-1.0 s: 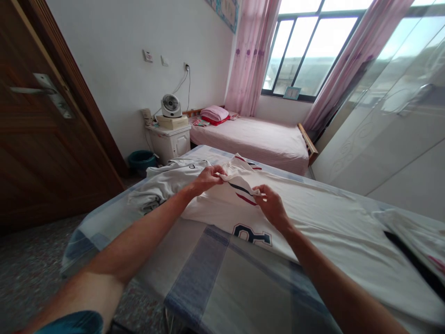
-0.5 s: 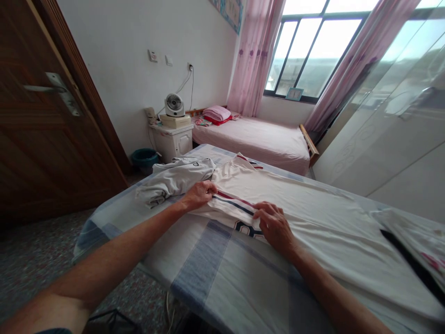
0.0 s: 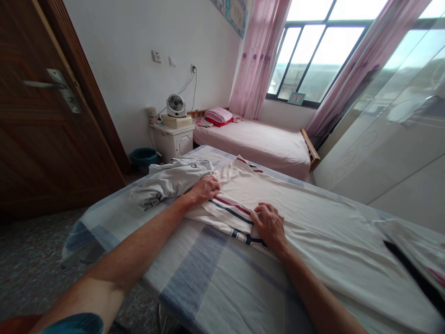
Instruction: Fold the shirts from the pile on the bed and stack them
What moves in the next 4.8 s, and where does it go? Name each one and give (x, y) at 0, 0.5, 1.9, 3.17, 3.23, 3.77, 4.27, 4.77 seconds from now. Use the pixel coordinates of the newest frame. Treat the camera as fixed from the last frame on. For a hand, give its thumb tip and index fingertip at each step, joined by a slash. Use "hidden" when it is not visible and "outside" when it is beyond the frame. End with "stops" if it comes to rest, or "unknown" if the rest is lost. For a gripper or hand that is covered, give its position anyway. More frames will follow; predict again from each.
white T-shirt with navy letters and striped sleeves: (296, 215) (294, 210) (306, 226) (282, 221) (283, 221) (283, 231) (285, 231) (280, 234)
left hand: (219, 190)/(220, 192) (215, 185)/(218, 185) (233, 208)/(241, 199) (246, 162)/(243, 162) (247, 160)/(244, 159) (229, 193)/(230, 192) (219, 177)/(218, 178) (225, 179)/(226, 179)
right hand: (253, 212)/(254, 212) (259, 211)/(256, 208) (253, 230)/(252, 206) (348, 205)/(343, 203) (351, 204)/(347, 203) (383, 251)/(374, 248) (390, 255)/(378, 249) (362, 226)/(358, 228)

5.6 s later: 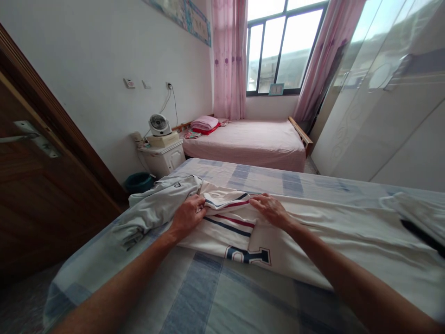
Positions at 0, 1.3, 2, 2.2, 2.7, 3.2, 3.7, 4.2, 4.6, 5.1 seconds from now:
white T-shirt with navy letters and striped sleeves: (285, 232) (284, 231) (289, 235) (285, 236) (284, 233) (290, 240) (290, 239) (297, 236) (292, 236) (282, 237)
left hand: (208, 207)/(207, 210) (208, 189)/(212, 187) (218, 196)/(221, 191) (235, 217)/(239, 210) (257, 217)/(257, 205) (262, 205)/(261, 207) (265, 214)/(262, 203) (268, 215)/(263, 217) (259, 207)/(257, 198) (264, 215)/(258, 198)
right hand: (252, 199)/(250, 204) (238, 215)/(233, 202) (237, 218)/(237, 202) (285, 222)/(275, 209) (357, 231)/(351, 232) (349, 223)/(337, 216) (382, 225)/(368, 212) (443, 251)/(422, 237) (441, 253)/(424, 246) (347, 218)/(344, 207)

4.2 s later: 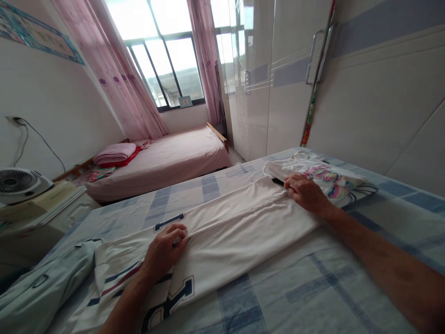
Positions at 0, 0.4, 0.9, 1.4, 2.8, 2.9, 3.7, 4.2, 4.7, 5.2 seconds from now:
white T-shirt with navy letters and striped sleeves: (219, 237) (218, 239) (215, 243) (206, 247) (208, 243) (203, 250) (257, 223) stops
left hand: (187, 235)/(186, 240) (180, 230)/(180, 220) (189, 235)/(181, 220) (129, 256)/(129, 242) (104, 279)/(108, 282) (104, 281)/(109, 281) (256, 183)/(248, 175) (245, 245)/(242, 222) (199, 232)/(206, 217) (223, 228)/(216, 238)
right hand: (290, 190)/(282, 186) (289, 192)/(284, 191) (249, 195)/(248, 186) (252, 206)/(249, 191) (213, 231)/(208, 213) (201, 239)/(197, 219) (276, 180)/(263, 190) unknown

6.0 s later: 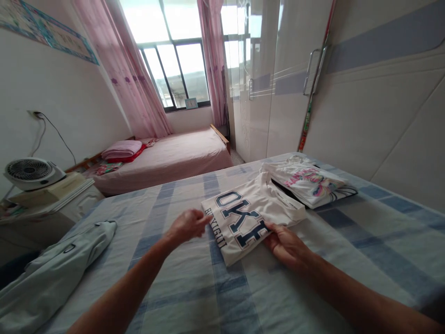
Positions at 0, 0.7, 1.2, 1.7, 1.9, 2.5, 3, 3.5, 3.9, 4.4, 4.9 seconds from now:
white T-shirt with navy letters and striped sleeves: (252, 212) (254, 215) (241, 220) (212, 166) (218, 191) (221, 207) (223, 207) (223, 209) (223, 209) (222, 209) (221, 206)
left hand: (216, 215)/(210, 227) (249, 191)/(242, 190) (213, 174)/(210, 169) (179, 152)/(176, 144) (193, 196)/(191, 189) (198, 218)/(196, 204) (204, 206)/(208, 195) (213, 204)/(209, 197) stops
right hand: (263, 222)/(263, 213) (262, 220)/(264, 220) (271, 209)/(264, 205) (239, 156)/(237, 159) (245, 190)/(244, 194) (249, 203)/(254, 207) (235, 198)/(233, 187) (231, 199)/(229, 190) (231, 198)/(230, 190) (246, 193)/(249, 195) (232, 191)/(232, 194)

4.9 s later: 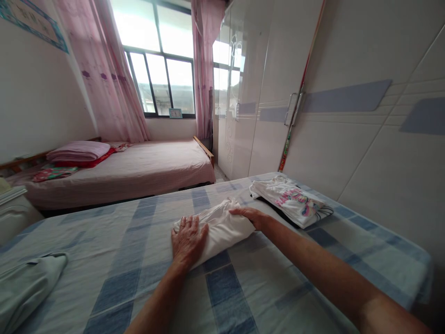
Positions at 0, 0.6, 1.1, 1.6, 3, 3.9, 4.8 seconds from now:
white T-shirt with navy letters and striped sleeves: (217, 228) (272, 162) (293, 192) (276, 193) stops
pale grey-green shirt with black script: (24, 289) (24, 289) (24, 289) (24, 289) hidden (218, 262) (215, 268)
left hand: (204, 225)/(198, 217) (187, 218)/(185, 214) (187, 219)/(186, 215) (189, 219)/(186, 214) outside (167, 250)/(172, 248) (179, 261)/(179, 261)
right hand: (228, 211)/(227, 215) (280, 153)/(275, 153) (308, 197)/(306, 195) (271, 224)/(266, 215) (238, 236)/(234, 225) (245, 231)/(240, 214) (247, 227)/(243, 226)

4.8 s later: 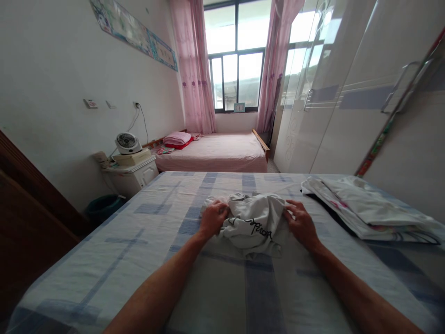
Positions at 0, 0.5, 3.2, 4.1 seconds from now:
pale grey-green shirt with black script: (250, 221) hidden (237, 190) (227, 176)
left hand: (227, 209)/(228, 209) (191, 166)/(188, 167) (185, 163)/(185, 154) (190, 165)/(194, 166)

